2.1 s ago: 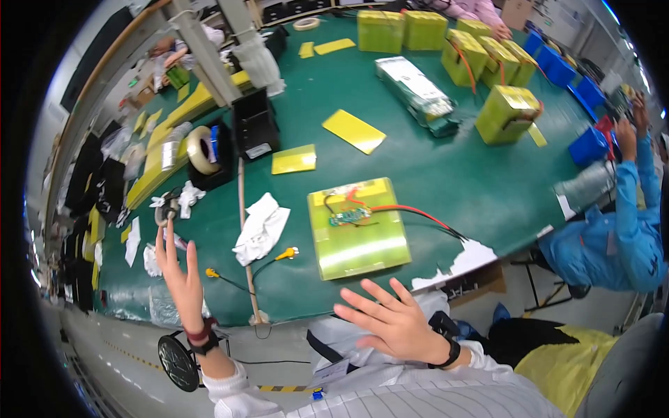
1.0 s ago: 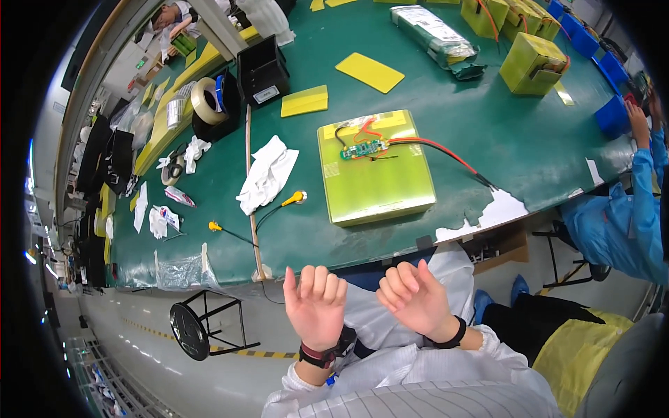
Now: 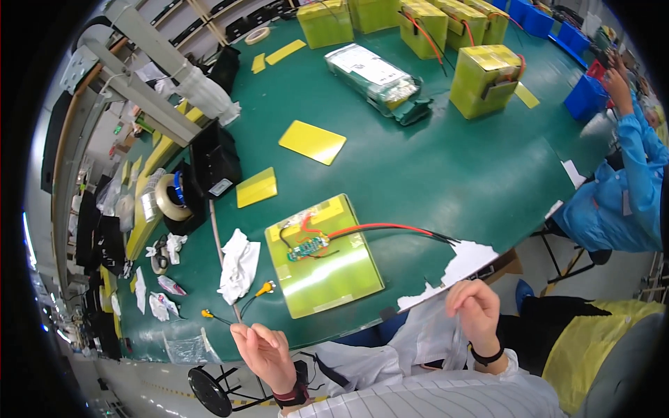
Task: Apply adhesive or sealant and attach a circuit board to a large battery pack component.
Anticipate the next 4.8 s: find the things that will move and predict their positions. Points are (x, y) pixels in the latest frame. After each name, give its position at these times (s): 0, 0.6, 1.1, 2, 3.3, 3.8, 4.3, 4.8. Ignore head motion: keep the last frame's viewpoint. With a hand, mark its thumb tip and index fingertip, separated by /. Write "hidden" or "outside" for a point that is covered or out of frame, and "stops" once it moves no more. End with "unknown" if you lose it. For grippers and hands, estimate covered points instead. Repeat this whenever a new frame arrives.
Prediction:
left hand: (245, 328)/(251, 336) (240, 270)/(245, 252) (267, 257)/(275, 232) (291, 277)/(287, 238) (284, 265)/(284, 237) (293, 274)/(294, 234) (295, 279)/(296, 241) (294, 263)/(291, 239)
right hand: (467, 303)/(456, 308) (465, 252)/(468, 247) (458, 239)/(452, 252) (389, 280)/(394, 254) (347, 249)/(352, 232) (346, 239)/(348, 218) (356, 259)/(367, 238) (354, 253)/(358, 232)

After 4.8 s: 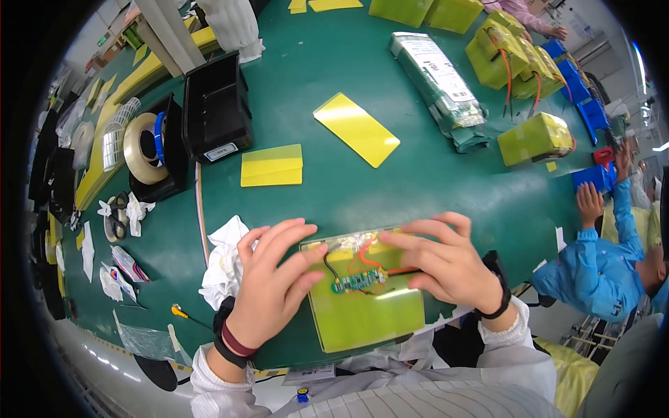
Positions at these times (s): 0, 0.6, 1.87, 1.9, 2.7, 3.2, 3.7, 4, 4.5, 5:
left hand: (319, 280)/(324, 253) (286, 234)/(278, 236) (295, 243)/(296, 238) (295, 243)/(296, 238) (281, 259)/(296, 234) (285, 261)/(297, 234) (292, 261)/(300, 232) (295, 262)/(302, 242) (291, 254)/(296, 239) (291, 254)/(298, 239)
right hand: (401, 287)/(409, 265) (429, 292)/(431, 285) (353, 323)/(348, 308) (353, 326)/(348, 309) (426, 282)/(423, 258) (427, 299)/(426, 248) (407, 293)/(410, 281) (375, 292)/(379, 286) (376, 289)/(378, 288) (378, 283)/(380, 286)

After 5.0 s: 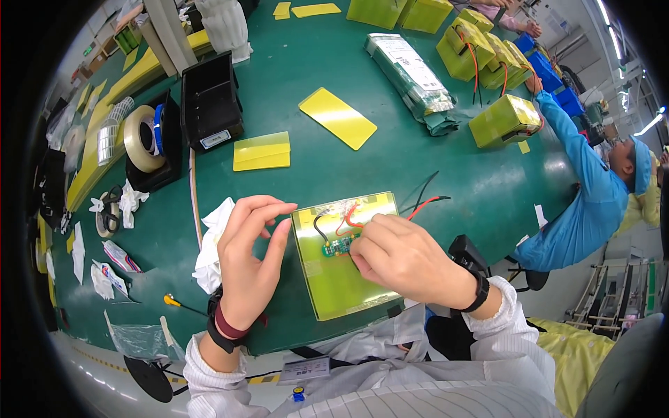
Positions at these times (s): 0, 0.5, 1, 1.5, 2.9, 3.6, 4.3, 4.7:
left hand: (283, 225)/(288, 209) (307, 256)/(321, 242) (336, 279)/(351, 260) (334, 280)/(346, 262) (336, 290)/(343, 271) (331, 294)/(343, 270) (333, 292)/(346, 266) (288, 336)/(287, 311)
right hand: (366, 253)/(368, 252) (372, 250)/(373, 237) (368, 262)/(373, 252) (367, 261)/(370, 251) (388, 274)/(372, 258) (396, 278)/(372, 255) (404, 280)/(398, 260) (417, 280)/(418, 263)

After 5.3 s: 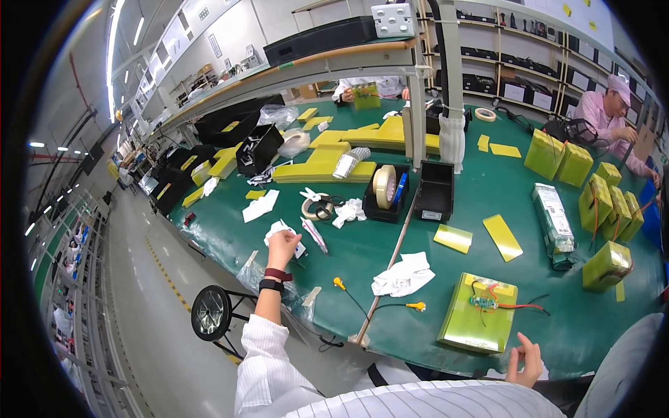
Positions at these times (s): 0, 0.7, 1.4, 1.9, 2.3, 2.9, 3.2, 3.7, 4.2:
white adhesive tube: (292, 240) (282, 231) (281, 231) (438, 343) (427, 360) (428, 365) stops
small crumpled white tissue: (349, 212) (349, 212) (349, 212) (349, 212) (349, 212) (349, 212) (349, 212) (346, 211) (384, 282)
left hand: (299, 238)/(292, 241) (277, 236)/(275, 237) (278, 268)/(279, 262) (418, 355)/(422, 354) (416, 348)/(420, 330) (384, 286)/(382, 271) (386, 286)/(386, 270) (340, 225)/(336, 215) (358, 273)/(358, 269)
right hand: (514, 352)/(520, 336) (519, 357)/(524, 344) (477, 351)/(482, 336) (432, 349)/(422, 340) (418, 365)/(415, 364) (421, 369)/(417, 361) stops

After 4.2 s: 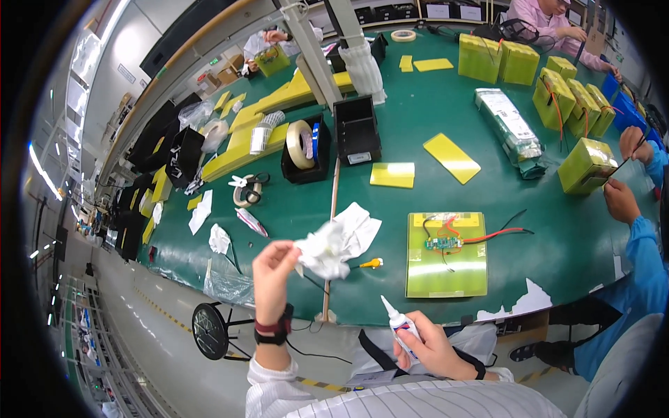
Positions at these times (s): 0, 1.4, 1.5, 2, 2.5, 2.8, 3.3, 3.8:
white adhesive tube: (402, 330) (381, 334) (382, 338) (385, 342) (387, 345) (392, 349) stops
small crumpled white tissue: (323, 252) (329, 299) (347, 308) (356, 305) (361, 310) (353, 306) (365, 308) (371, 315)
left hand: (297, 251)/(296, 246) (322, 311)/(318, 308) (334, 318)/(331, 313) (350, 323)/(346, 318) (353, 321)/(347, 320) (348, 322)/(347, 316) (360, 332)/(355, 326) (361, 334)/(358, 328)
right hand: (398, 334)/(393, 329) (382, 345)/(384, 331) (380, 348)/(378, 337) (384, 349)/(379, 339) (385, 351)/(380, 344) (388, 353)/(381, 350) stops

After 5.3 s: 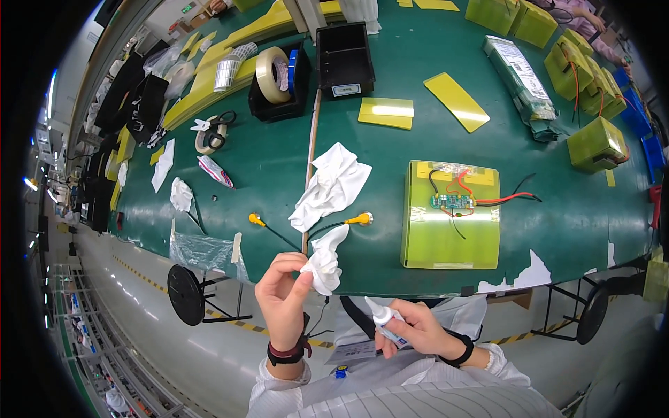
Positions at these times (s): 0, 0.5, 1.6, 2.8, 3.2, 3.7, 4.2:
white adhesive tube: (389, 322) (392, 318) (430, 307) (410, 267) (417, 261) (442, 252) (447, 256)
small crumpled white tissue: (325, 262) (303, 253) (252, 127) stops
left hand: (312, 276)/(307, 269) (289, 262)/(286, 257) (237, 158)/(219, 145) (420, 282)/(424, 253) (441, 295)/(447, 281) (430, 290)/(430, 288) (434, 299)/(433, 297)
right hand: (387, 323)/(378, 328) (390, 320)/(386, 326) (430, 309)/(420, 312) (432, 298)/(433, 291) (447, 292)/(448, 288) (444, 298)/(456, 292) (445, 299)/(451, 293)

